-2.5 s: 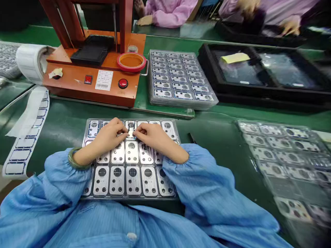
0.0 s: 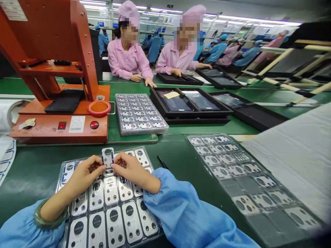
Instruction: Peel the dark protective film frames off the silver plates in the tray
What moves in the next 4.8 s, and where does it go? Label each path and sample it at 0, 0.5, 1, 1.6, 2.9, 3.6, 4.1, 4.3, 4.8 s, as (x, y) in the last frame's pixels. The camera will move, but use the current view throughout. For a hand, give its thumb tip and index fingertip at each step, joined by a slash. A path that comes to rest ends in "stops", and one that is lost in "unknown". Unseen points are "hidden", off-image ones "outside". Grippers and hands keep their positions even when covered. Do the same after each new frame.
silver plate with holes: (108, 158) (108, 155) (107, 158) (105, 161) (102, 170) stops
dark blue film frame: (108, 159) (108, 157) (107, 159) (106, 162) (102, 171) stops
left hand: (105, 166)/(103, 167) (103, 165)/(100, 158) (103, 165)/(101, 159) (100, 162)/(100, 163) (96, 163)/(98, 168) (96, 163)/(98, 170) (97, 164)/(98, 170) (96, 163)/(97, 169) (96, 161)/(97, 167)
right hand: (112, 166)/(115, 165) (112, 164)/(114, 164) (112, 165)/(112, 166) (111, 167)/(112, 168) (108, 175)/(109, 175) (107, 178)/(109, 177) (107, 177)/(109, 176) stops

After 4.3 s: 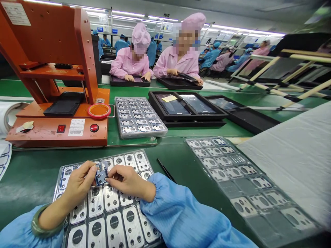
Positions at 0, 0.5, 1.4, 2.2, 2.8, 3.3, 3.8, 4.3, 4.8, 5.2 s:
silver plate with holes: (101, 175) (101, 173) (105, 167) (103, 176) (100, 182) (105, 173) (107, 170) (108, 166) (106, 165) (111, 166)
dark blue film frame: (101, 176) (101, 174) (105, 168) (103, 176) (101, 182) (106, 174) (109, 170) (108, 166) (107, 165) (111, 166)
left hand: (96, 166)/(97, 173) (96, 165)/(97, 170) (95, 160)/(94, 168) (97, 161)/(96, 168) (98, 168)/(94, 175) (98, 169)/(94, 172) (99, 168)/(95, 171) (99, 164)/(94, 169) (96, 160)/(92, 167) (99, 160)/(98, 158)
right hand: (107, 181)/(109, 180) (108, 179)/(109, 177) (118, 169)/(113, 159) (108, 178)/(115, 184) (109, 184)/(111, 187) (112, 168)/(116, 173) (113, 165)/(118, 169) (114, 163)/(117, 167) (113, 170)/(117, 170) (114, 162)/(114, 160)

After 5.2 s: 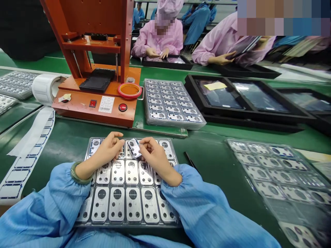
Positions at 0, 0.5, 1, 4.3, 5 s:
dark blue film frame: hidden hidden hidden (56, 159) (147, 142)
left hand: (125, 140)/(123, 138) (126, 146)/(127, 145) (28, 173)/(19, 170) (69, 158)/(63, 153) (146, 142)/(142, 137)
right hand: (139, 146)/(139, 144) (136, 146)/(137, 149) (134, 149)/(136, 151) (138, 149)/(136, 151) (153, 143)/(153, 147)

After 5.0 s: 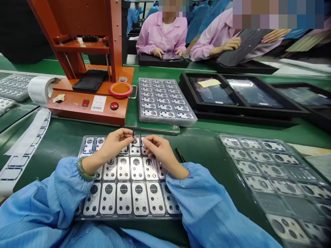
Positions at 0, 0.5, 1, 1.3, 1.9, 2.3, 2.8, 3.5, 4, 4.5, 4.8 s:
dark blue film frame: (137, 138) (137, 139) (138, 138) (137, 140) (135, 141) (134, 145) stops
left hand: (135, 138)/(133, 134) (132, 139)/(132, 133) (134, 137)/(131, 140) (135, 140)/(130, 143) (134, 144)/(131, 147) (131, 147)/(129, 151) (131, 148)/(130, 151) (131, 147)/(130, 150) (131, 149)/(130, 150) stops
right hand: (143, 139)/(143, 143) (142, 141)/(144, 145) (144, 141)/(145, 145) (142, 143)/(143, 147) (139, 144)/(141, 147) (139, 147)/(142, 152) (139, 148)/(140, 152) (138, 148)/(140, 152) (138, 149)/(140, 153) stops

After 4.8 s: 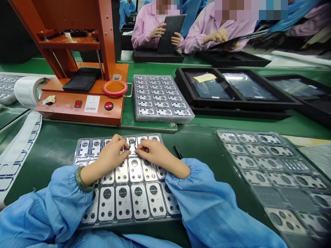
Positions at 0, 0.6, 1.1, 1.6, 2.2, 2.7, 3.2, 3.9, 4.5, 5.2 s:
silver plate with holes: (132, 146) (132, 146) (132, 146) (132, 145) (133, 137) (135, 134) (134, 136) (132, 140) (129, 144) (126, 147)
dark blue film frame: (132, 147) (133, 147) (133, 147) (132, 145) (133, 139) (135, 137) (134, 138) (132, 142) (129, 146) (126, 149)
left hand: (129, 150)/(127, 150) (131, 152)/(128, 151) (131, 151)/(128, 150) (131, 150)/(128, 149) (130, 146)/(128, 145) (128, 147)/(126, 143) (129, 145)/(127, 137) (127, 142)/(125, 142) (124, 142)/(122, 145) (120, 141)/(122, 145)
right hand: (138, 150)/(139, 153) (137, 154)/(140, 154) (135, 154)/(139, 152) (136, 151)/(139, 150) (139, 145)/(140, 146) (138, 145)/(141, 145) (138, 147)/(140, 147) (135, 149)/(138, 149) (134, 153)/(135, 153) (133, 156)/(133, 157)

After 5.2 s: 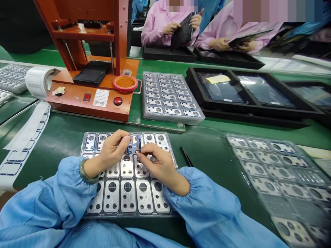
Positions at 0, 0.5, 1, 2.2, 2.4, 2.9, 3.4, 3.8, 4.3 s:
silver plate with holes: (134, 145) (132, 146) (132, 146) (139, 158) (138, 154) (132, 156) (136, 146) (134, 140) (138, 143)
dark blue film frame: (134, 146) (132, 148) (132, 147) (139, 160) (138, 156) (132, 156) (136, 147) (135, 141) (138, 144)
left hand: (128, 137)/(129, 142) (128, 136)/(127, 142) (128, 134)/(126, 142) (137, 146)/(132, 153) (136, 142)/(132, 149) (134, 147)/(132, 150) (135, 137)/(133, 141) (132, 132)/(131, 136) (136, 134)/(134, 132)
right hand: (140, 154)/(140, 154) (142, 156)/(138, 157) (152, 149)/(144, 147) (146, 144)/(147, 155) (143, 149)/(145, 155) (136, 158)/(142, 164) (139, 148)/(140, 151) (140, 147)/(138, 147) (138, 150)/(137, 142)

